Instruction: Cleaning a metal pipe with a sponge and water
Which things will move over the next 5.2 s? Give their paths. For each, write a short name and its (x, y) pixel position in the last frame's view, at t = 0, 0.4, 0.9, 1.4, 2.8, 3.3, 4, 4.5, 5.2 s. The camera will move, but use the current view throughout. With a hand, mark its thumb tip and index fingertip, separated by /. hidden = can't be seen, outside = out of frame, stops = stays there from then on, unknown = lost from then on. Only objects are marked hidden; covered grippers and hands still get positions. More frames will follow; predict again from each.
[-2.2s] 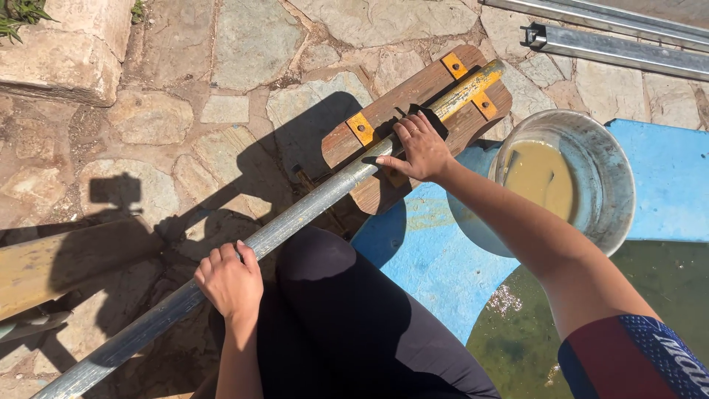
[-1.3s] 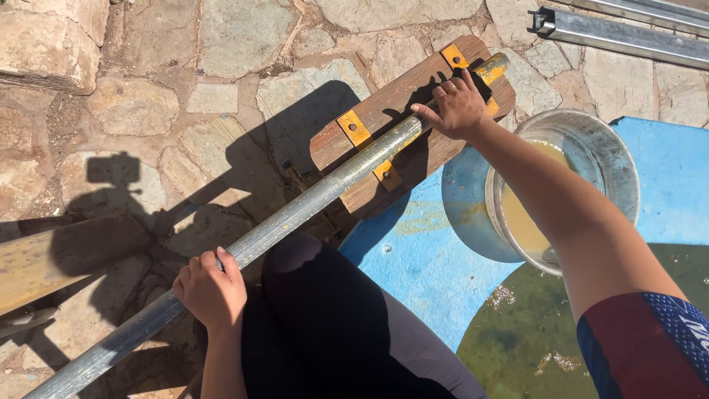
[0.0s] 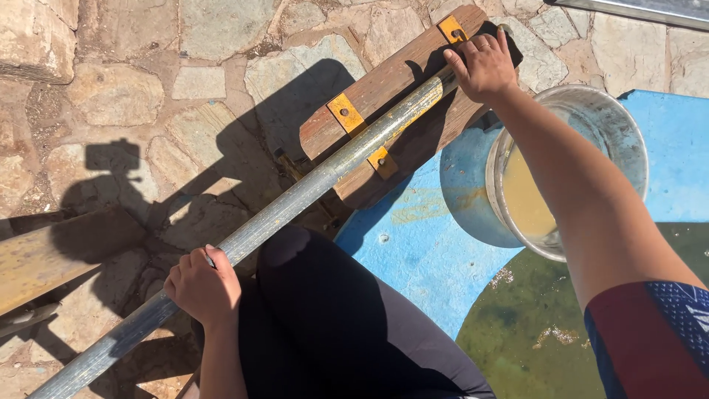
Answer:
dark scouring sponge: (498, 48) (421, 105) (499, 57) (486, 72) (510, 40) (499, 47) (512, 39) (405, 118) (452, 92)
right hand: (440, 61)/(455, 57) (381, 118)/(394, 107) (431, 86)/(453, 55) (441, 88)/(453, 61) (452, 49)/(464, 66) (446, 56)/(461, 70) (456, 39)/(472, 38) (370, 132)/(387, 100) (441, 62)/(469, 79)

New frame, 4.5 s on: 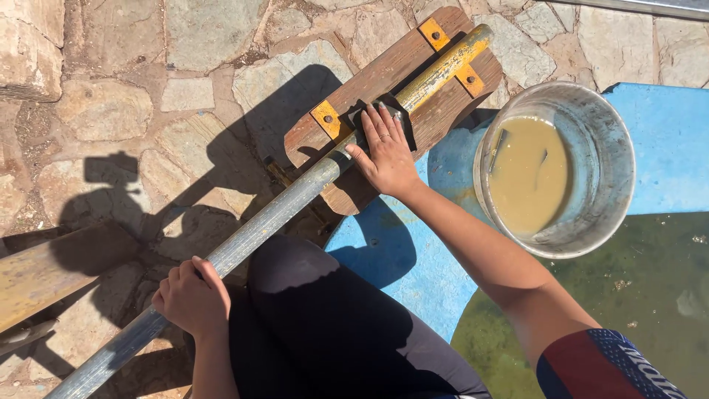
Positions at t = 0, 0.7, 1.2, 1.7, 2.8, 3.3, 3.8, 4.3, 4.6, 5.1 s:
dark scouring sponge: (387, 122) (433, 93) (425, 97) (467, 61) (497, 30) (363, 146) (416, 100) (372, 139) (383, 130) (419, 103)
right hand: (352, 138)/(369, 105) (419, 65)/(450, 79) (391, 81)/(434, 80) (417, 48)/(460, 43) (432, 48)/(464, 39) (316, 187)/(335, 147) (364, 137)/(384, 104) (349, 184)/(358, 127) (357, 182)/(370, 123) (370, 154)/(393, 101)

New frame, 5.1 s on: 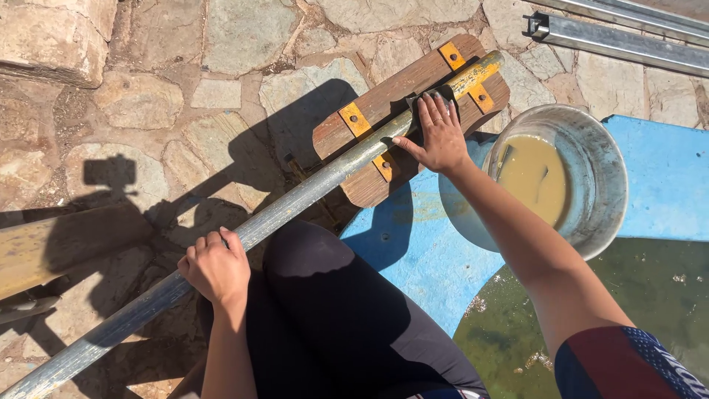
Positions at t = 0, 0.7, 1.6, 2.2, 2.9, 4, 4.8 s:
dark scouring sponge: (435, 106) (386, 143) (495, 63) (492, 66) (492, 66) (454, 93) (414, 117)
left hand: (221, 232)/(221, 244) (220, 233)/(220, 244) (212, 235)/(213, 247) (208, 243)/(211, 254) stops
right hand: (388, 149)/(411, 104) (354, 180)/(371, 134) (452, 46)/(491, 53) (477, 43)/(497, 62) (468, 40)/(499, 66) (423, 73)/(466, 84) (395, 95)/(438, 104)

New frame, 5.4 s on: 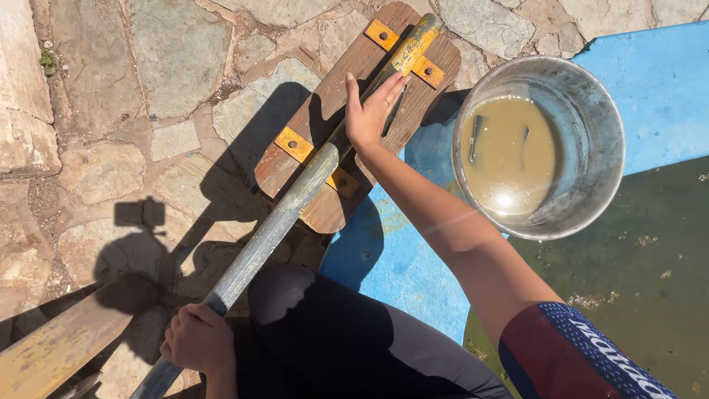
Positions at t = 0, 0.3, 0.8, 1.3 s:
dark scouring sponge: (384, 89) (390, 87) (372, 115) (393, 140)
right hand: (346, 83)/(397, 77) (350, 81)/(402, 78) (340, 97)/(394, 93) (403, 135)/(398, 128)

